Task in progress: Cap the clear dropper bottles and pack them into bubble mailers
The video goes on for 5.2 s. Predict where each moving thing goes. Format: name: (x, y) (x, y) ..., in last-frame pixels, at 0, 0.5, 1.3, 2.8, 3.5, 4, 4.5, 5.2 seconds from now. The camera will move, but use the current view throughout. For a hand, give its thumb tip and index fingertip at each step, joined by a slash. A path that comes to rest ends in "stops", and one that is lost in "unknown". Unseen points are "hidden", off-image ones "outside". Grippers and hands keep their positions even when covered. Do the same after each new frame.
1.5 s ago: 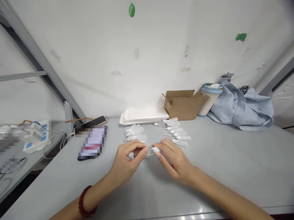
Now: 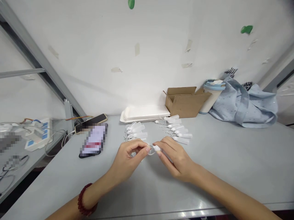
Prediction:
clear dropper bottle: (158, 149) (159, 150) (158, 150) (156, 150) (156, 149) (155, 151) (156, 148) (153, 153)
left hand: (149, 148)/(149, 156) (150, 147)/(149, 156) (149, 148)/(151, 156) (150, 148)/(150, 156) (150, 147)/(150, 151) (151, 149)/(151, 153) (150, 149)/(151, 147) (151, 152)/(151, 157)

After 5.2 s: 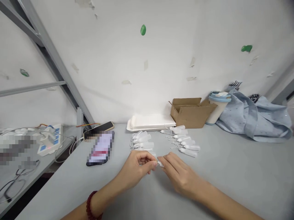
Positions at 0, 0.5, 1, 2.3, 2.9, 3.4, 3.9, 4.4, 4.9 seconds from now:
clear dropper bottle: (161, 164) (150, 152) (148, 149) (149, 147) stops
clear dropper bottle: (189, 152) (187, 151) (185, 150) (171, 156) (171, 161) stops
left hand: (159, 163)/(158, 168) (142, 150)/(141, 155) (139, 150)/(136, 157) (152, 155)/(154, 161) (155, 152)/(155, 163) (155, 151)/(156, 163) stops
right hand: (165, 167)/(158, 165) (172, 151)/(168, 147) (186, 152)/(186, 152) (171, 159)/(170, 156) (171, 165)/(170, 162) (169, 166)/(168, 164) (171, 167)/(169, 164) stops

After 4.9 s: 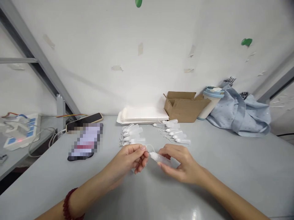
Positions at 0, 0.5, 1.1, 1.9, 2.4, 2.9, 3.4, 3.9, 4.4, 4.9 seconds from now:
clear dropper bottle: (161, 159) (162, 161) (157, 160) (154, 154) (155, 156) (156, 152) (157, 155) (159, 153) (155, 155) (139, 132)
left hand: (148, 146)/(146, 160) (148, 148)/(147, 161) (149, 150)/(147, 163) (146, 149)/(144, 156) (147, 154)/(146, 163) (146, 149)/(146, 156) (147, 154)/(147, 162) (144, 153)/(147, 156) (145, 153)/(144, 161) (130, 133)/(129, 137)
right hand: (160, 164)/(159, 161) (161, 165)/(160, 164) (156, 164)/(154, 160) (157, 156)/(152, 151) (158, 159)/(152, 153) (159, 157)/(154, 151) (160, 160)/(154, 153) (161, 157)/(157, 151) (158, 159)/(154, 153) (167, 141)/(165, 134)

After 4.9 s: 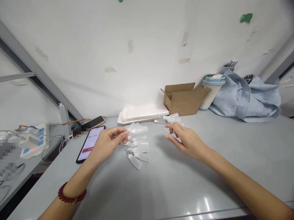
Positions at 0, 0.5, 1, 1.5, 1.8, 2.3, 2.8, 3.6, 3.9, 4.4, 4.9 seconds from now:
clear dropper bottle: (186, 133) (186, 133) (177, 138) (167, 152) (166, 151) (165, 153) (165, 154) (164, 157) (163, 157) (161, 157) (158, 160)
left hand: (130, 132)/(130, 136) (127, 132)/(126, 130) (135, 138)/(137, 138) (147, 146)/(148, 152) (147, 149)/(149, 152) (150, 153)/(154, 157) (151, 153)/(154, 158) (150, 158)/(155, 163) (150, 157)/(155, 160) (147, 156)/(151, 161) (149, 159)/(152, 166)
right hand: (168, 136)/(165, 129) (185, 132)/(183, 129) (178, 141)/(176, 141) (166, 155)/(163, 151) (166, 155)/(162, 151) (164, 159)/(160, 154) (165, 159)/(160, 155) (164, 161)/(162, 161) (164, 161)/(163, 162) (162, 161)/(160, 162) (160, 164)/(159, 165)

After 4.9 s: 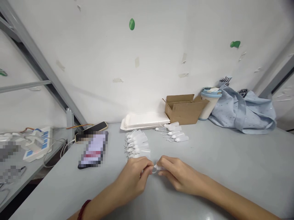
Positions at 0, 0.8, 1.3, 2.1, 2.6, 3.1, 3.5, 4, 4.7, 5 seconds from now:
clear dropper bottle: (160, 167) (159, 161) (139, 140) hidden hidden hidden hidden hidden hidden hidden
clear dropper bottle: (182, 139) (182, 139) (181, 139) (183, 141) (171, 147) (165, 156) (165, 163) (165, 165) (163, 167) (165, 164)
left hand: (150, 166)/(153, 174) (146, 162)/(147, 169) (131, 141)/(130, 143) (138, 149)/(142, 146) (142, 151)/(146, 145) (151, 159)/(155, 162) (153, 163)/(157, 169) (154, 164)/(158, 172) (154, 168)/(155, 180) (155, 166)/(159, 171)
right hand: (161, 172)/(160, 174) (160, 167)/(155, 162) (177, 137)/(176, 139) (184, 142)/(180, 141) (169, 147)/(170, 152) (163, 152)/(166, 163) (163, 158)/(165, 169) (163, 160)/(163, 170) (160, 165)/(162, 175) (162, 161)/(164, 170)

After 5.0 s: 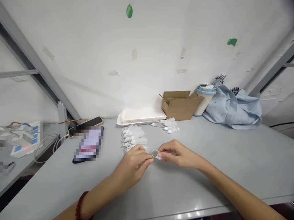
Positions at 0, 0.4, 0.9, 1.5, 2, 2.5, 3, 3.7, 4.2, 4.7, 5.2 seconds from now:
clear dropper bottle: (161, 156) (161, 164) (140, 125) (132, 129) hidden hidden hidden hidden hidden hidden hidden
clear dropper bottle: (174, 130) (174, 130) (171, 129) (169, 128) (174, 128) (160, 139) (159, 140) (159, 141) (157, 143) (159, 147) (136, 120)
left hand: (151, 159)/(155, 163) (152, 165)/(152, 176) (130, 135)/(132, 137) (122, 130)/(123, 130) (132, 136)/(134, 132) (144, 147)/(147, 144) (146, 147)/(148, 154) (146, 146)/(148, 155) (145, 148)/(146, 157) (149, 153)/(147, 164) (124, 133)/(125, 137)
right hand: (158, 154)/(160, 162) (157, 159)/(163, 171) (169, 129)/(165, 126) (169, 128)/(163, 125) (171, 126)/(170, 127) (163, 134)/(162, 136) (162, 136)/(162, 138) (162, 137)/(161, 139) (161, 141)/(159, 142) (161, 145)/(160, 147) (168, 129)/(168, 119)

